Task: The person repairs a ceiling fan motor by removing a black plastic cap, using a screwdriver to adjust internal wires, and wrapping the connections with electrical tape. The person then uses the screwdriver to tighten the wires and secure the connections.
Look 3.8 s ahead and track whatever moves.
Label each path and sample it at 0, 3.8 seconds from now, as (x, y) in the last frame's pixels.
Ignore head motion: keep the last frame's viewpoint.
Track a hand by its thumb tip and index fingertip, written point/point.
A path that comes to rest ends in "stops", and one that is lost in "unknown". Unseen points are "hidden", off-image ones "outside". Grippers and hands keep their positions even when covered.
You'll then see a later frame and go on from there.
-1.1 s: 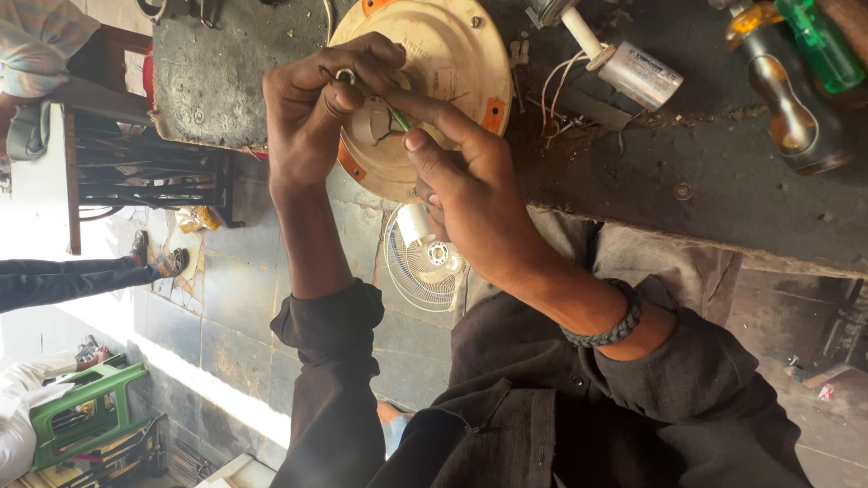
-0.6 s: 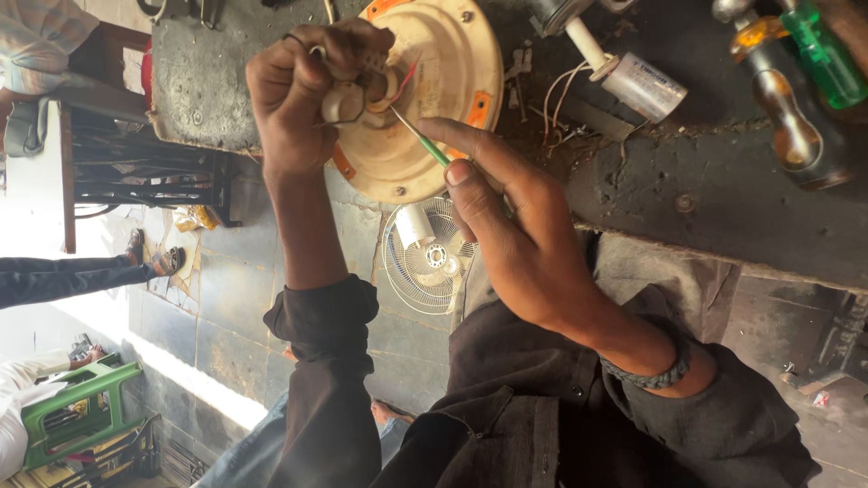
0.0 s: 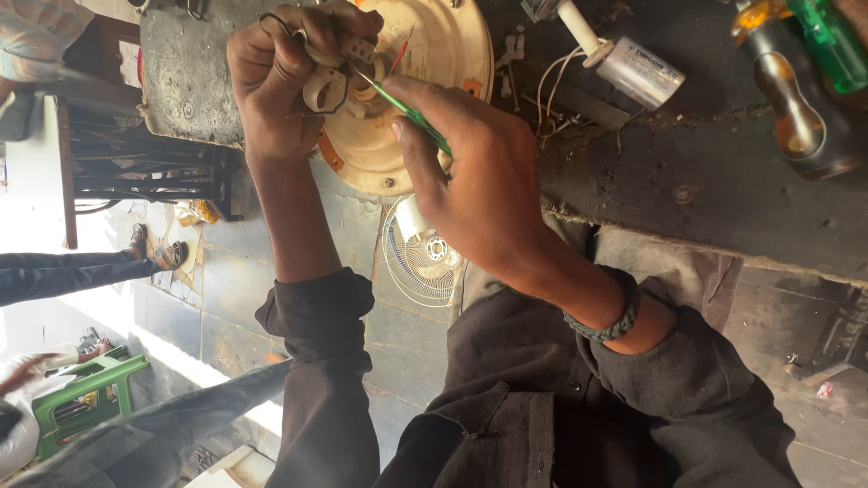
thin green screwdriver: (411, 114) (397, 69)
cream ceiling fan motor: (396, 84) (365, 52)
left hand: (297, 29)/(336, 37) outside
right hand: (401, 122)/(391, 81) (373, 150)/(366, 90)

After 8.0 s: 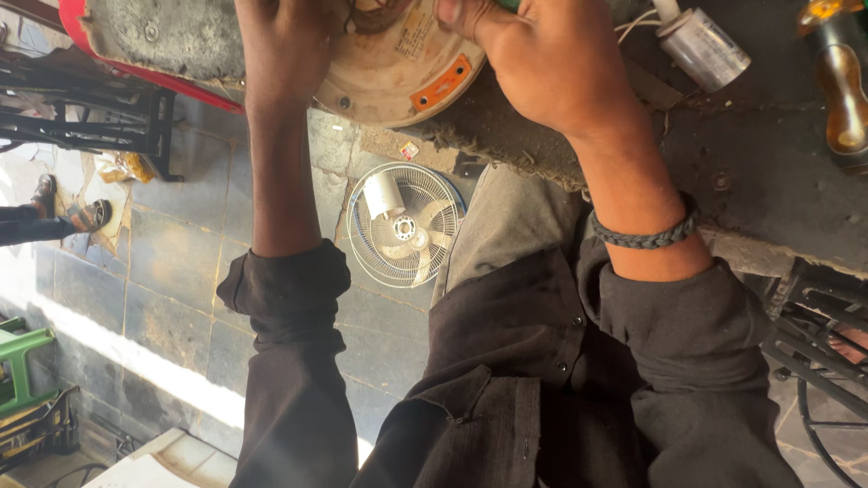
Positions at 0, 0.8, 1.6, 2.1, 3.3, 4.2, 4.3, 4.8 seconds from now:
thin green screwdriver: hidden outside (378, 13) hidden outside stops
cream ceiling fan motor: (391, 34) (388, 32) (372, 34) (362, 0) outside stops
left hand: outside outside outside (367, 20)/outside (329, 32)/outside (338, 39)/outside (339, 37)/(371, 25) (384, 23)/(400, 26)

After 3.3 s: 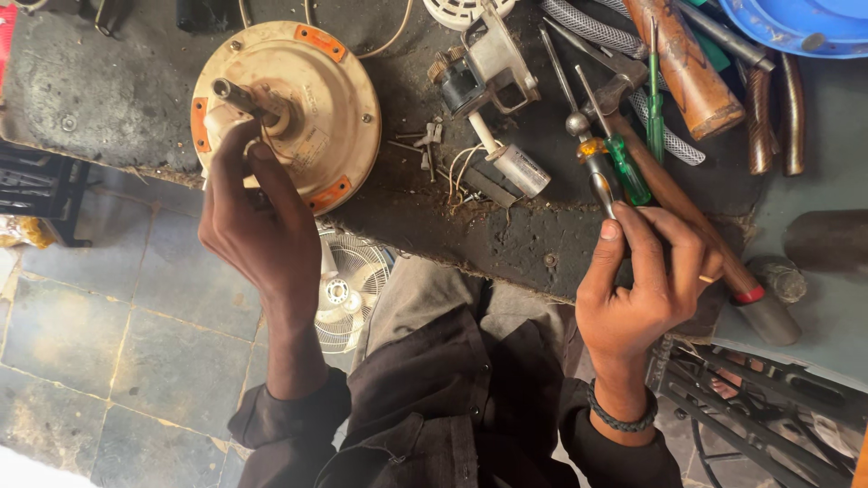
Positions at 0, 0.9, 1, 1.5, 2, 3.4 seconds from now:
cream ceiling fan motor: (286, 118) (286, 118) (286, 118) (286, 118) (286, 118) (318, 165)
left hand: (255, 151)/(252, 129) (263, 153)/(277, 112) (265, 149)/(290, 142) (298, 147)/(310, 149) (192, 172)/(195, 159) (302, 125)/(294, 142)

